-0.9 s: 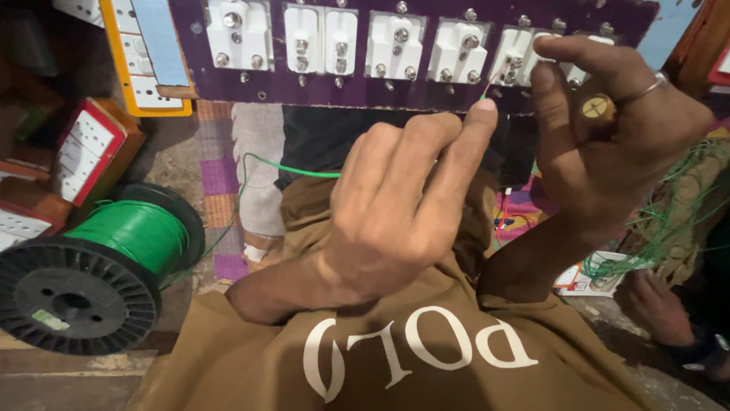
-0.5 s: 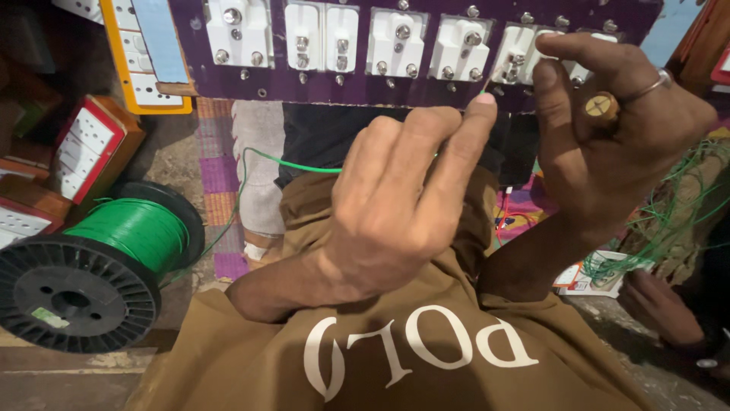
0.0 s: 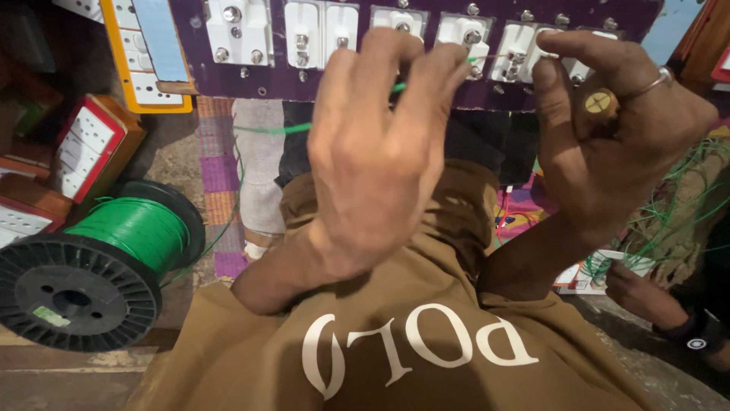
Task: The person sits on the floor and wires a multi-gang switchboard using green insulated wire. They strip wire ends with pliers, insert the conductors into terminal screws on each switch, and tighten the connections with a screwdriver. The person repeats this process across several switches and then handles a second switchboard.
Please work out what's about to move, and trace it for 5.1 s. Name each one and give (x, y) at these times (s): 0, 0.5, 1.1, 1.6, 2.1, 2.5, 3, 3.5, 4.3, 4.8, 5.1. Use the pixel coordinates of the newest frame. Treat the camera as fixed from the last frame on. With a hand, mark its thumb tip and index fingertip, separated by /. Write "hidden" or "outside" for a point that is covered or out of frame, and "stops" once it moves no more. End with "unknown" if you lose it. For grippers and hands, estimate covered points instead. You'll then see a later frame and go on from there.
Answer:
green insulated wire: (291, 129) (297, 127) (303, 128) (309, 119) (315, 108) (316, 108) (313, 112) (313, 112) (315, 111) (306, 117) (300, 119)
screwdriver with amber handle: (598, 105) (571, 99) (574, 97) (602, 90) (634, 95) (644, 96) (660, 97) (655, 101) (640, 97) (639, 108) (653, 90)
left hand: (455, 73)/(456, 53) (459, 81)/(457, 64) (479, 76)/(472, 66) (463, 95)/(499, 43) (479, 95)/(530, 34) (480, 90)/(532, 41) (560, 74)/(564, 51) (552, 71)/(554, 53) (549, 72)/(556, 43) (554, 78)/(560, 30) (537, 82)/(548, 15)
right hand: (540, 67)/(551, 44) (545, 87)/(544, 66) (552, 89)/(555, 71) (572, 93)/(578, 74) (580, 71)/(587, 46) (656, 86)/(662, 48) (713, 123)/(670, 93) (707, 61)/(668, 38) outside/(711, 118) outside/(729, 116) outside

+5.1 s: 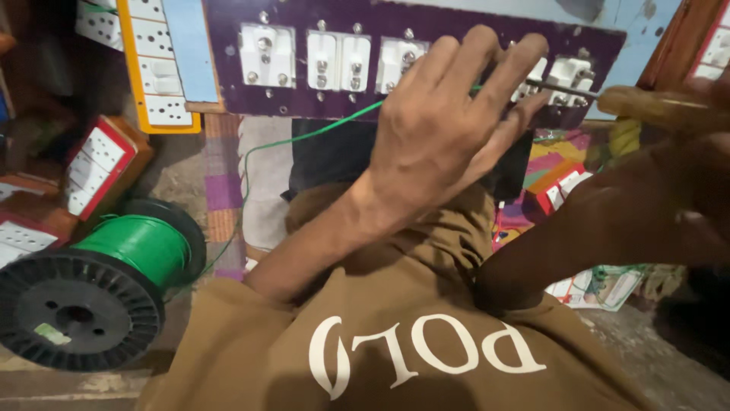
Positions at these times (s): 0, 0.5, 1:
green insulated wire: (319, 131) (309, 137) (364, 127)
screwdriver with amber handle: (618, 100) outside outside
left hand: (525, 98)/(533, 44) (518, 96)/(525, 46) (340, 159)/(326, 138)
right hand: (720, 127)/(701, 98) outside outside

